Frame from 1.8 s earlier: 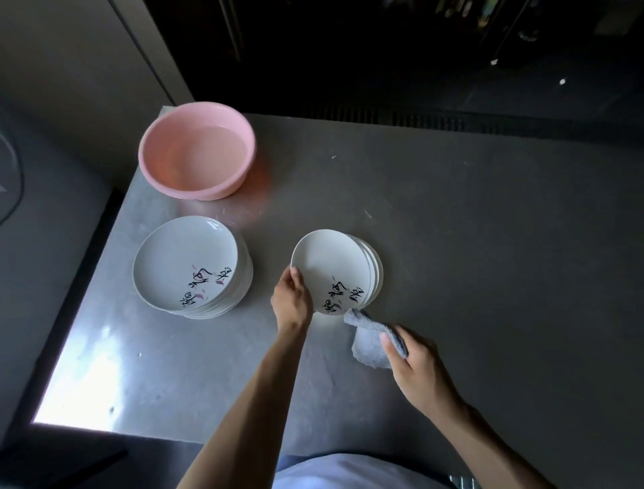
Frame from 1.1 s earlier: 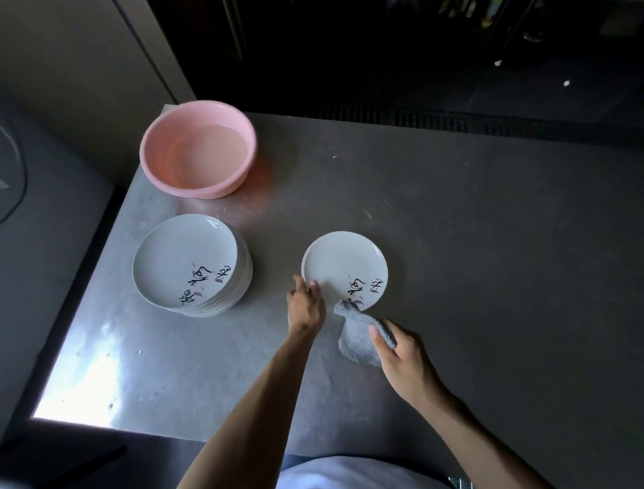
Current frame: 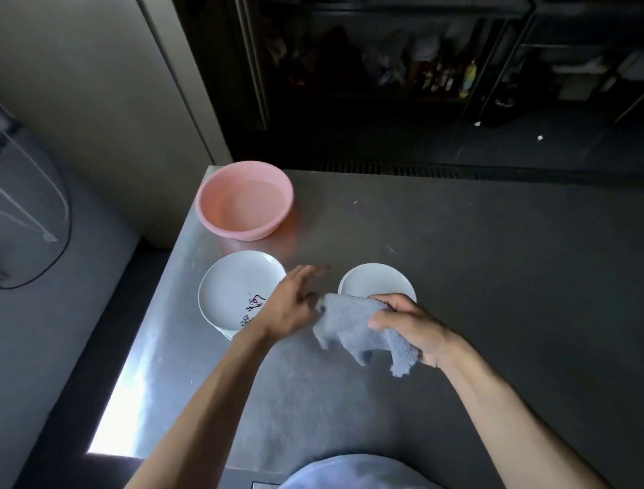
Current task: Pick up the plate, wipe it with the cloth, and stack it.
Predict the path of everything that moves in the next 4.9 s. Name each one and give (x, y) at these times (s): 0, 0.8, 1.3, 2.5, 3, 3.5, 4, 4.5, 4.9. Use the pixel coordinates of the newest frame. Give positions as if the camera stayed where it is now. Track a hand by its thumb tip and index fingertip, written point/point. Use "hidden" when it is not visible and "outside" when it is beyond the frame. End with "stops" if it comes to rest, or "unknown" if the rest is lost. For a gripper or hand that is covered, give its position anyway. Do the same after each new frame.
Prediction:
gray cloth: (358, 328) (359, 310) (356, 308) (336, 285) (346, 324) (327, 340) (328, 311) (289, 293) (303, 295)
left hand: (310, 297)/(324, 273) (340, 274)/(351, 273) (331, 283)/(328, 294) (339, 302)/(341, 296) (317, 308)/(319, 308) (315, 301)/(317, 306) (231, 293)/(224, 282) (199, 292)/(207, 295) (203, 277)/(211, 280)
right hand: (370, 327)/(366, 327) (424, 264)/(370, 280) (378, 290)/(375, 262) (370, 273)/(346, 300) (353, 301)/(330, 302) (331, 310)/(313, 312) (335, 289)/(326, 287) (290, 274)/(286, 277) (313, 275)/(305, 278)

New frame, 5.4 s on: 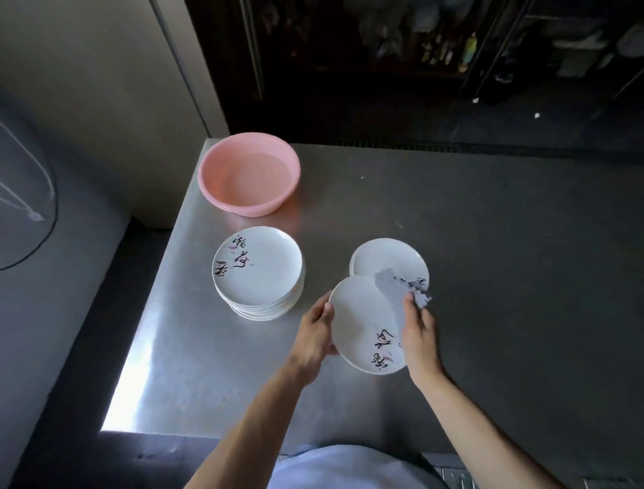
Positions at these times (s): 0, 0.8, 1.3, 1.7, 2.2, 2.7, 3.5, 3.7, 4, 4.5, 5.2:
gray cloth: (399, 292) (382, 345) (380, 344) (374, 339) (380, 336) (351, 349) (350, 349) (370, 341) (371, 344) (377, 342) (380, 346)
white plate with calligraphy: (370, 324) (370, 366) (361, 363) (363, 369) (364, 359) (366, 374) (369, 383) (359, 363) (365, 378) (358, 366) (365, 371)
left hand: (333, 299)/(348, 290) (336, 346)/(350, 341) (326, 347)/(338, 338) (328, 352)/(341, 340) (334, 366)/(336, 363) (346, 385)/(350, 354) (342, 387)/(352, 368) (339, 381)/(338, 366) (339, 385)/(337, 357) (333, 378)/(335, 355) (340, 376)/(346, 357)
right hand: (406, 294)/(397, 299) (367, 361)/(375, 337) (366, 355)/(369, 341) (358, 352)/(364, 335) (364, 345)/(369, 330) (345, 375)/(340, 349) (350, 365)/(347, 342) (356, 352)/(363, 333) (358, 351)/(368, 332) stops

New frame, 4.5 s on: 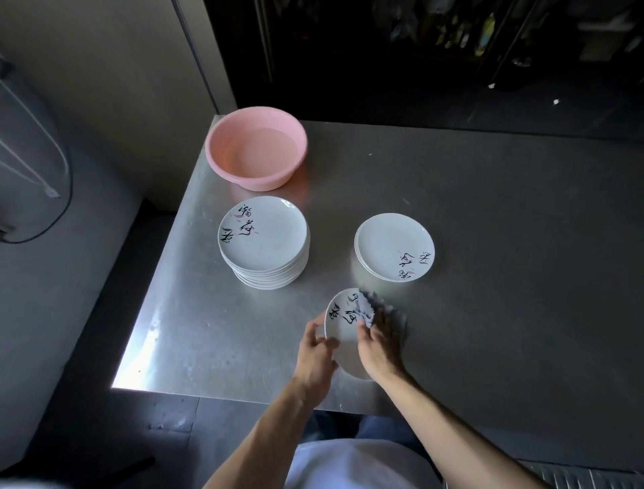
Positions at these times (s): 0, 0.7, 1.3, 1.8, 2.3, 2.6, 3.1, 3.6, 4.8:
gray cloth: (380, 314) (383, 317) (348, 320) (354, 320) (384, 316) (345, 311) (364, 299) (395, 298) (345, 313)
white plate with calligraphy: (360, 334) (368, 339) (370, 339) (367, 340) (364, 340) (367, 332) (370, 312) (359, 324) (360, 330)
left hand: (336, 345)/(338, 324) (342, 343)/(350, 326) (349, 348)/(355, 329) (340, 349)/(335, 339) (340, 349)/(348, 319) (336, 339)/(329, 337) (337, 308)/(361, 310) (317, 312)/(324, 314) (326, 326)/(342, 322)
right hand: (361, 318)/(373, 305) (365, 321)/(371, 303) (350, 340)/(344, 319) (350, 331)/(351, 312) (366, 320)/(374, 306) (344, 320)/(338, 313) (347, 317)/(340, 312) (378, 306)/(380, 306) (329, 334)/(332, 307)

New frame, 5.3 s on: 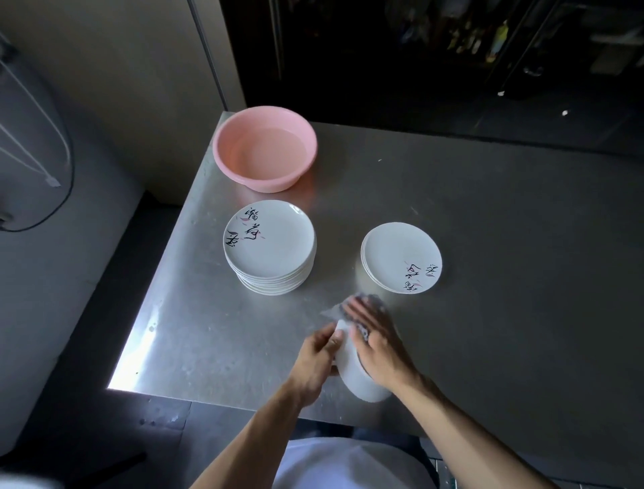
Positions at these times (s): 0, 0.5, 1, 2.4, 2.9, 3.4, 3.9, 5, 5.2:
gray cloth: (355, 313) (354, 311) (386, 308) (355, 309) (343, 317) (346, 310) (358, 303) (358, 333) (359, 338)
white plate with calligraphy: (366, 354) (362, 349) (364, 341) (372, 351) (357, 345) (360, 342) (360, 348) (349, 340) (356, 339)
left hand: (341, 331)/(354, 332) (342, 334)/(349, 328) (350, 343)/(345, 335) (347, 341)/(353, 340) (341, 332)/(352, 320) (342, 335)/(349, 328) (342, 336)/(351, 329) (322, 331)/(332, 330) (327, 331)/(346, 328)
right hand: (356, 319)/(346, 303) (353, 324)/(352, 303) (383, 311)/(379, 298) (358, 313)/(343, 299) (345, 331)/(340, 302) (349, 326)/(344, 304) (363, 316)/(359, 296) (347, 366)/(347, 334) (353, 372)/(344, 333)

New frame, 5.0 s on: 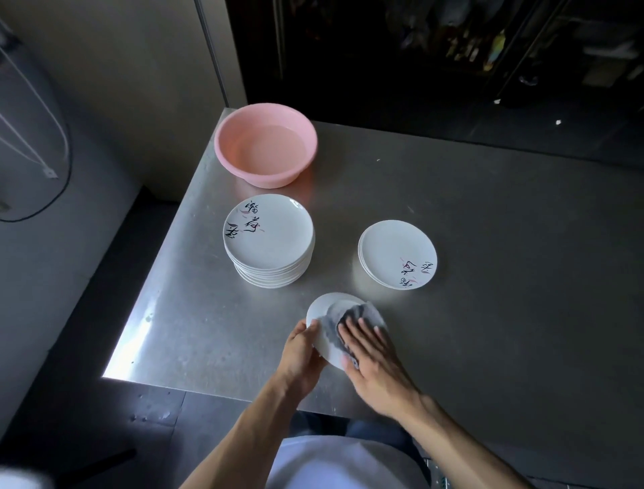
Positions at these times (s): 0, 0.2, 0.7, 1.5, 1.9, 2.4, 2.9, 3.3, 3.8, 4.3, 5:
gray cloth: (354, 325) (354, 329) (407, 300) (394, 319) (396, 326) (399, 322) (392, 312) (335, 257) (314, 232) (356, 232) (374, 339)
white plate with calligraphy: (345, 332) (351, 330) (359, 325) (368, 275) (400, 250) (405, 246) (403, 250) stops
white plate with calligraphy: (268, 232) (268, 232) (268, 232) (268, 232) (268, 232) (268, 232) (268, 232) (268, 232) (269, 232) (308, 241) (362, 339)
left hand: (318, 323)/(328, 323) (323, 323)/(342, 321) (312, 311)/(330, 311) (331, 264)/(342, 262) (364, 238)/(374, 238) (367, 234)/(368, 250) (371, 246)/(351, 236) (283, 205)/(275, 191) (228, 225)/(235, 237) (261, 214)/(274, 208) (325, 315)/(341, 307)
right hand: (342, 357)/(343, 326) (348, 363)/(340, 325) (399, 297)/(391, 298) (403, 333)/(398, 313) (408, 324)/(400, 328) (409, 318)/(406, 330) (402, 301)/(392, 313) (348, 236)/(342, 234) (316, 217)/(308, 211) (368, 210)/(345, 218) (355, 360)/(351, 335)

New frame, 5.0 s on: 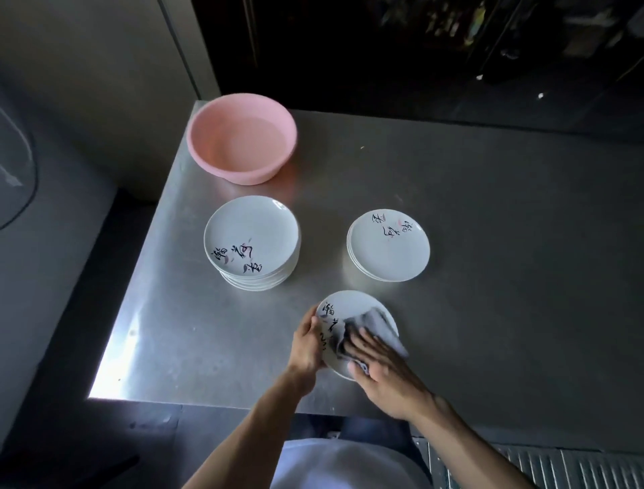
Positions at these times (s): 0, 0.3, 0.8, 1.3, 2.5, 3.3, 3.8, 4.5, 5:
gray cloth: (368, 336) (356, 321) (367, 316) (337, 311) (344, 314) (325, 318) (367, 315) (359, 320) (358, 320)
white plate with calligraphy: (356, 336) (364, 342) (356, 334) (358, 337) (355, 342) (354, 342) (348, 341) (351, 346) (352, 348)
left hand: (317, 315)/(333, 306) (325, 324)/(340, 313) (319, 319)/(332, 307) (326, 321)/(341, 312) (321, 347)/(319, 335) (326, 343)/(321, 341) (323, 351)/(329, 321) (325, 352)/(336, 330) (326, 352)/(335, 330)
right hand: (350, 360)/(345, 333) (339, 336)/(336, 310) (346, 316)/(353, 300) (335, 320)/(330, 305) (339, 320)/(341, 304) (331, 322)/(319, 314) (352, 321)/(364, 305) (345, 333)/(352, 309) (337, 328)/(348, 309)

